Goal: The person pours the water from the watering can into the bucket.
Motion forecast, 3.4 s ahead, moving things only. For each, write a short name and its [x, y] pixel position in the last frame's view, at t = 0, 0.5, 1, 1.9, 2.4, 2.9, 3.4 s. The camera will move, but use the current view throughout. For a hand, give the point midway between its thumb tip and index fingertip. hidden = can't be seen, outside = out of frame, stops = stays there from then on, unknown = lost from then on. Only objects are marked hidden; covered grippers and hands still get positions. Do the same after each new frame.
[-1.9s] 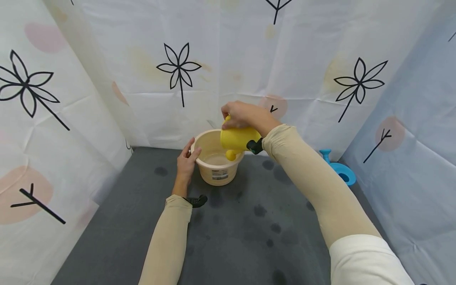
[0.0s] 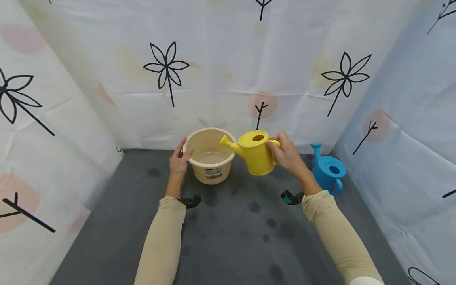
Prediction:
yellow watering can: [257, 153] [257, 153] [261, 157] [279, 164] [280, 167] stops
right hand: [269, 144] [270, 153] [275, 158] [286, 170] [286, 173] stops

